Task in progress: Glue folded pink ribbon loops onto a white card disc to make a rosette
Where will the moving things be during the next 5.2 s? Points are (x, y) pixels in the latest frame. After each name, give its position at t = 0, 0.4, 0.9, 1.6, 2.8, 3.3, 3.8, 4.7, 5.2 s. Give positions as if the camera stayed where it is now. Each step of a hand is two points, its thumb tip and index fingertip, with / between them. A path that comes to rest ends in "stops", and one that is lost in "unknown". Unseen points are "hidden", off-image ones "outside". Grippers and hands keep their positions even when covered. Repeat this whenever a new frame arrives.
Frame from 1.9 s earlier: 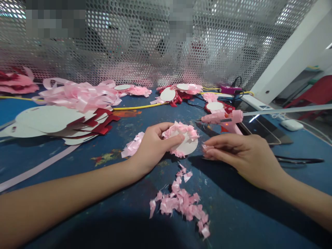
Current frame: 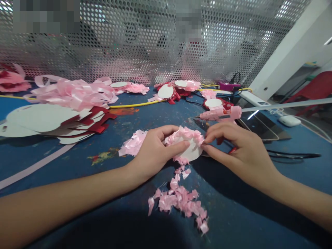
white card disc with pink ribbon ruffle: (186, 144) (188, 145) (181, 138) (182, 138) (180, 137) (179, 132) (174, 131) (172, 131) (172, 129)
pink hot glue gun: (225, 116) (225, 116) (225, 116) (225, 116) (225, 116) (223, 116) (231, 146) (229, 151) (224, 142)
left hand: (192, 143)/(189, 139) (193, 145)/(190, 141) (185, 135)/(182, 132) (185, 136)/(182, 132) (183, 136)/(175, 130) (180, 129)/(176, 125) (176, 128)/(174, 124) (175, 126)/(173, 122) (175, 125)/(170, 119)
right hand: (206, 144)/(207, 146) (205, 144)/(213, 144) (193, 174)/(188, 174) (194, 174)/(194, 176) (219, 140)/(235, 158) (218, 125)/(217, 126) (222, 144)/(224, 150) (224, 149)/(227, 155) (220, 142)/(226, 146)

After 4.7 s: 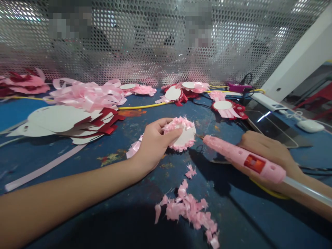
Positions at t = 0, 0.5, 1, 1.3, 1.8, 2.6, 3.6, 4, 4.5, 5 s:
white card disc with pink ribbon ruffle: (181, 134) (180, 133) (182, 134) (186, 137) (187, 136) (192, 144) (194, 142) (190, 141) (192, 142) (190, 140)
pink hot glue gun: (244, 159) (238, 148) (237, 122) stops
folded pink ribbon loop: (191, 172) (191, 172) (191, 172) (191, 172) (202, 160) (210, 143) hidden hidden hidden hidden
folded pink ribbon loop: hidden hidden (184, 188) (184, 188) (184, 188) (184, 188) (184, 187) (210, 146) hidden hidden
folded pink ribbon loop: hidden hidden hidden hidden hidden hidden hidden (184, 192) (184, 192) (199, 177)
left hand: (184, 130)/(181, 125) (184, 128)/(179, 122) (189, 133)/(181, 120) (193, 140)/(186, 132) (194, 136)/(189, 137) (200, 144)/(193, 145) (200, 142)/(189, 146) (197, 140)/(187, 142) (198, 142)/(190, 143) (195, 138)/(185, 143)
right hand: (236, 155)/(240, 163) (232, 147)/(238, 152) unknown

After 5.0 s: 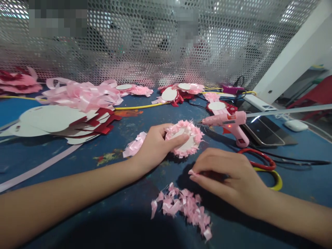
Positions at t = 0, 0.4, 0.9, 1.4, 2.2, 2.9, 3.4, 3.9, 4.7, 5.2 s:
white card disc with pink ribbon ruffle: (185, 138) (184, 137) (191, 145) (185, 138) (178, 135) (182, 132) (186, 141) (184, 140) (180, 137) (177, 132)
pink hot glue gun: (229, 122) (229, 122) (229, 122) (229, 122) (229, 122) (246, 162) (229, 163) (232, 157) (228, 162) (249, 126)
folded pink ribbon loop: (192, 173) (204, 153) (205, 161) hidden hidden hidden hidden hidden hidden hidden
left hand: (190, 136)/(180, 142) (189, 136)/(180, 141) (195, 146)/(189, 148) (190, 136)/(182, 139) (185, 132)/(182, 132) (183, 133)/(181, 131) (186, 141)/(175, 125) (184, 140)/(173, 126) (181, 138)/(170, 126) (177, 131)/(165, 122)
right hand: (195, 176)/(194, 179) (199, 154)/(207, 167) (198, 166)/(214, 175) (200, 168)/(213, 168) unknown

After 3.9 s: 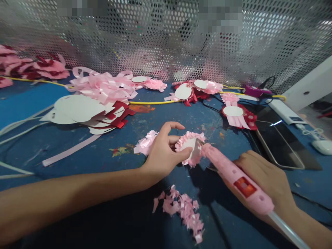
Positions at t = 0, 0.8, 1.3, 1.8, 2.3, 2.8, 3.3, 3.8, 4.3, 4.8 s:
white card disc with pink ribbon ruffle: (191, 149) (188, 145) (186, 139) (187, 140) (185, 151) (190, 163) (189, 158) (190, 157) (190, 159) (192, 163)
pink hot glue gun: (237, 178) (232, 180) (264, 150) (241, 134) stops
cluster of folded pink ribbon loops: (182, 207) (182, 207) (182, 207) (182, 207) (179, 211) (187, 207) (192, 199) (192, 199) (185, 202) (185, 202)
left hand: (191, 148)/(182, 132) (189, 145)/(179, 132) (186, 138)/(175, 127) (187, 140)/(177, 127) (185, 150)/(175, 135) (190, 161)/(179, 144) (189, 157)/(177, 142) (190, 155)/(179, 141) (190, 157)/(180, 142) (192, 162)/(184, 146)
right hand: (232, 172)/(234, 181) (229, 173)/(233, 182) (240, 154)/(235, 154) (249, 164)/(261, 161) (194, 211)/(196, 219) (220, 197)/(218, 207) (230, 201)/(225, 211) (237, 209)/(233, 221) (208, 231)/(209, 238) (215, 172)/(215, 176)

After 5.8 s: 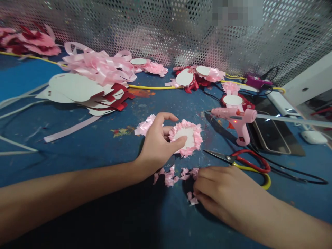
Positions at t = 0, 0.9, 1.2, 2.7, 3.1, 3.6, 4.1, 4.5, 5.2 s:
white card disc with pink ribbon ruffle: (186, 138) (189, 141) (188, 140) (190, 144) (191, 144) (188, 140) (191, 150) (188, 142) (190, 146)
folded pink ribbon loop: (192, 199) (192, 199) (191, 196) (197, 144) (203, 148) hidden hidden hidden hidden
folded pink ribbon loop: hidden hidden hidden (201, 178) (201, 178) (199, 181) (200, 146) hidden hidden
left hand: (186, 138)/(177, 123) (189, 142)/(180, 126) (188, 140)/(179, 125) (190, 146)/(185, 132) (191, 144)/(183, 130) (188, 139)/(180, 126) (191, 149)/(187, 134) (188, 141)/(181, 127) (190, 147)/(185, 131)
right hand: (200, 192)/(202, 200) (202, 173)/(208, 179) (196, 196)/(195, 201) (201, 145)/(202, 148) (208, 149)/(213, 150) (202, 172)/(204, 176) (206, 145)/(207, 148) (214, 164)/(215, 162) (205, 148)/(204, 150)

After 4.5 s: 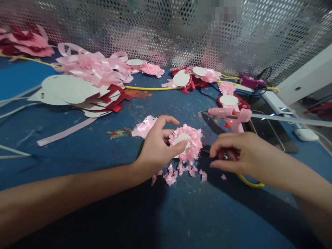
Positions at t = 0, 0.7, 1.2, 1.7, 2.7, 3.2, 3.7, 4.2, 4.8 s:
white card disc with pink ribbon ruffle: (186, 143) (187, 147) (188, 150) (183, 136) (193, 150) (189, 145) (189, 138) (192, 143) (194, 147)
left hand: (185, 142)/(178, 128) (187, 148)/(182, 132) (188, 150)/(184, 133) (184, 134)/(173, 122) (187, 153)/(196, 136) (190, 142)/(182, 124) (190, 133)/(182, 119) (192, 137)/(186, 121) (192, 140)/(186, 123)
right hand: (212, 164)/(212, 162) (201, 149)/(201, 151) (200, 143)/(210, 147) (199, 154)/(194, 155) (203, 150)/(201, 150) (202, 154)/(197, 152) (211, 145)/(208, 153) (203, 141)/(200, 149) (201, 137)/(209, 144)

